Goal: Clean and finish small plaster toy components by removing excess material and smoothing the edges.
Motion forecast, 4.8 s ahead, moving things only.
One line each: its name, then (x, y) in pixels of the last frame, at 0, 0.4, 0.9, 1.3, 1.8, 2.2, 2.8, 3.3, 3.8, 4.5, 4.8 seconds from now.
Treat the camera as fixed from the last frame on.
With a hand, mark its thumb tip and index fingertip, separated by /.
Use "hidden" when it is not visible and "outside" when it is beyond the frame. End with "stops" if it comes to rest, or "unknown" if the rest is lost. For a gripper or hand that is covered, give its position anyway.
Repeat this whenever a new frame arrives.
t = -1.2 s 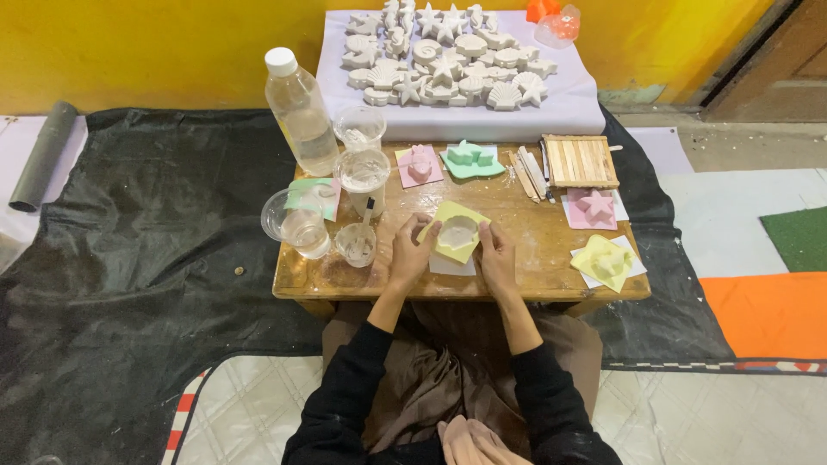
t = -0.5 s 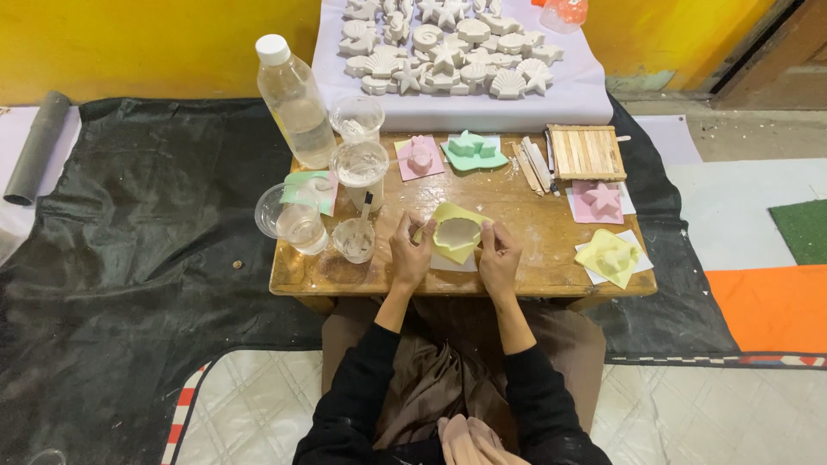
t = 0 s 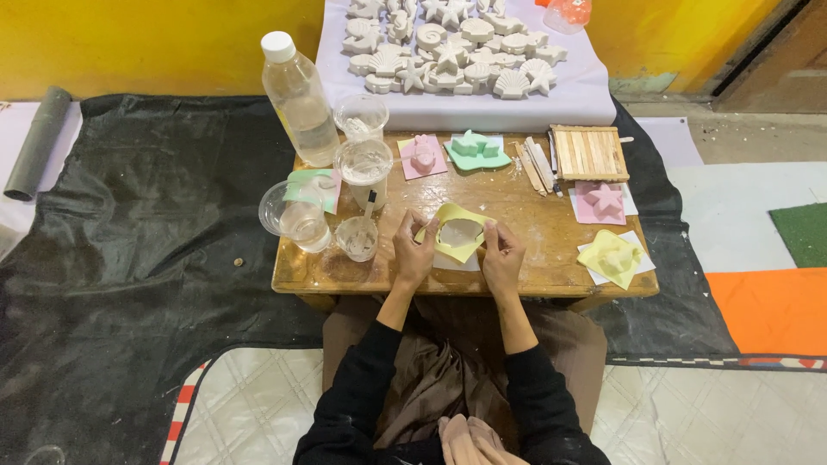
yellow silicone shell mold: (456, 232) (454, 229) (454, 227) (453, 225) (459, 225) (461, 215) (471, 225) (462, 228) (460, 222) (462, 221) (455, 217)
left hand: (435, 217)/(427, 225) (436, 217)/(426, 226) (431, 214)/(424, 222) (432, 211)/(424, 218) (437, 214)/(429, 223) (445, 218)/(438, 229) (462, 246)/(461, 249) (463, 231)/(449, 233) (450, 220)/(436, 226) (456, 220)/(448, 225) (444, 214)/(436, 222)
right hand: (489, 222)/(477, 223) (486, 216)/(476, 215) (481, 218)/(473, 218) (486, 211)/(479, 212) (490, 214)/(483, 214) (471, 236)/(468, 227) (487, 240)/(474, 229) (473, 237)/(459, 235) (475, 233)/(462, 228) (478, 237)/(466, 226) (481, 239)/(470, 226)

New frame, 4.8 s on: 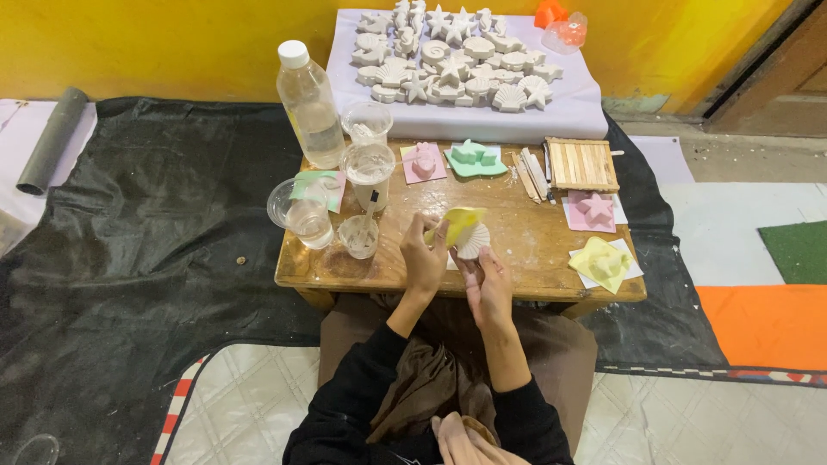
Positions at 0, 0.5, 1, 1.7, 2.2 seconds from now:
white plaster seashell: (473, 240) (496, 238) (479, 252) (449, 246) (441, 245)
left hand: (447, 220)/(438, 228) (436, 217)/(421, 208) (482, 270)/(458, 217) (435, 254)/(458, 223) (418, 237)/(446, 216)
right hand: (482, 247)/(472, 234) (509, 243)/(498, 238) (488, 242)/(479, 235) (548, 204)/(547, 219) (545, 195)/(548, 200)

